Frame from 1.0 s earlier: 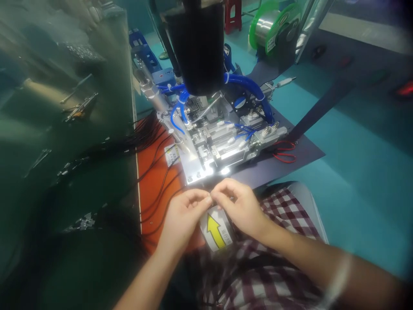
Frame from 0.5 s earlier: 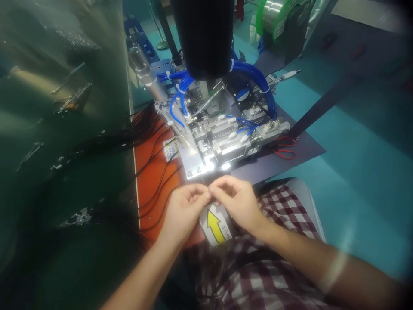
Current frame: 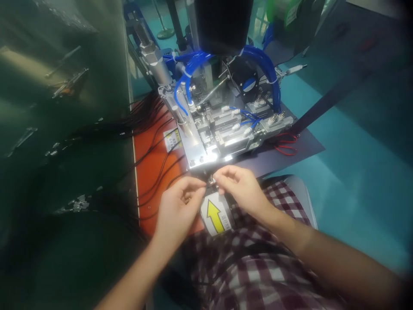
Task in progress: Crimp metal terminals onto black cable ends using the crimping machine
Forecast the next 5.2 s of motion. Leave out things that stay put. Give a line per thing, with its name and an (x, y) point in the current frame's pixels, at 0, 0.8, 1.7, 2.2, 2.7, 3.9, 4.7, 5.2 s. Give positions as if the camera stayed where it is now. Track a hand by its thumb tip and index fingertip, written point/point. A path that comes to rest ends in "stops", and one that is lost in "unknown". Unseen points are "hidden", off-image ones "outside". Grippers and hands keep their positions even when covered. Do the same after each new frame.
left hand: (204, 190)/(205, 189) (201, 187)/(206, 184) (203, 187)/(209, 183) (202, 189)/(208, 182) (195, 190)/(206, 183) stops

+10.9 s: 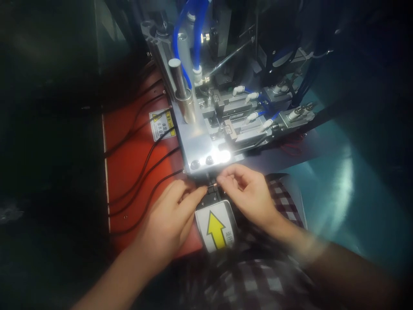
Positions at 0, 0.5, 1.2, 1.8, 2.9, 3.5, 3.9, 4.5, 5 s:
black cable: (208, 187) (208, 186) (209, 186) (208, 186) (200, 191) (197, 192) (197, 191) (192, 196) (188, 197)
left hand: (194, 200)/(206, 189) (193, 200)/(207, 190) (192, 198)/(208, 190) (189, 205)/(206, 190) (176, 204)/(199, 194) (173, 207)/(197, 196) (174, 206)/(196, 194) (167, 213)/(190, 199) (162, 215)/(181, 200)
right hand: (219, 179)/(220, 184) (219, 177)/(223, 187) (220, 177)/(223, 189) (223, 173)/(225, 187) (220, 177)/(225, 190) (234, 184)/(221, 179) (235, 191)/(218, 185) (221, 182)/(225, 190) (241, 196)/(222, 185)

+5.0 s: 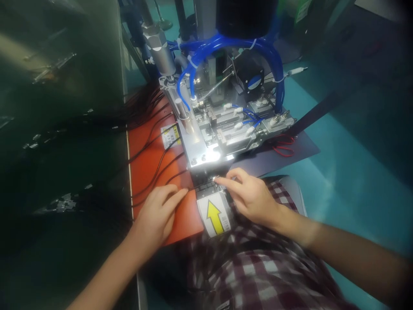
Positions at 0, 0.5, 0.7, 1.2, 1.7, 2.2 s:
right hand: (233, 187)/(217, 180) (228, 184)/(218, 185) (222, 174)/(222, 181) (211, 184)/(216, 180) (222, 186)/(225, 184) (250, 235)/(254, 237)

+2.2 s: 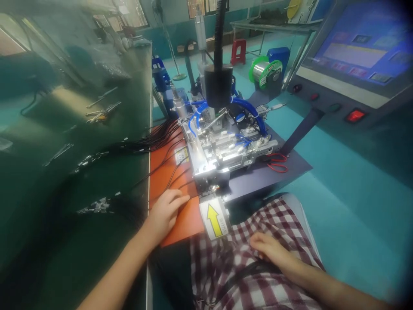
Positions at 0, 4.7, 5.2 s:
black cable: (192, 197) (182, 190) (182, 190)
bundle of black cables: (97, 158) (97, 158) (0, 161)
left hand: (178, 203)/(191, 199) (164, 280)/(163, 276) outside

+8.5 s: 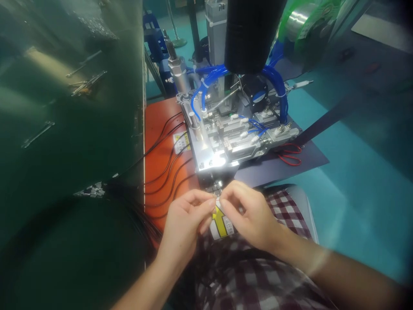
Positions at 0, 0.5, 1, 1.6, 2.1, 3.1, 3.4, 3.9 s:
left hand: (219, 199)/(213, 204) (218, 201)/(215, 205) (218, 198)/(216, 198) (211, 190)/(209, 197) (213, 194)/(212, 197) (218, 196)/(212, 201) stops
right hand: (226, 200)/(225, 209) (221, 199)/(221, 204) (219, 195)/(220, 199) (222, 188)/(217, 188) (224, 196)/(213, 192) (220, 194)/(220, 194) (218, 195)/(220, 198) (218, 199)/(220, 206)

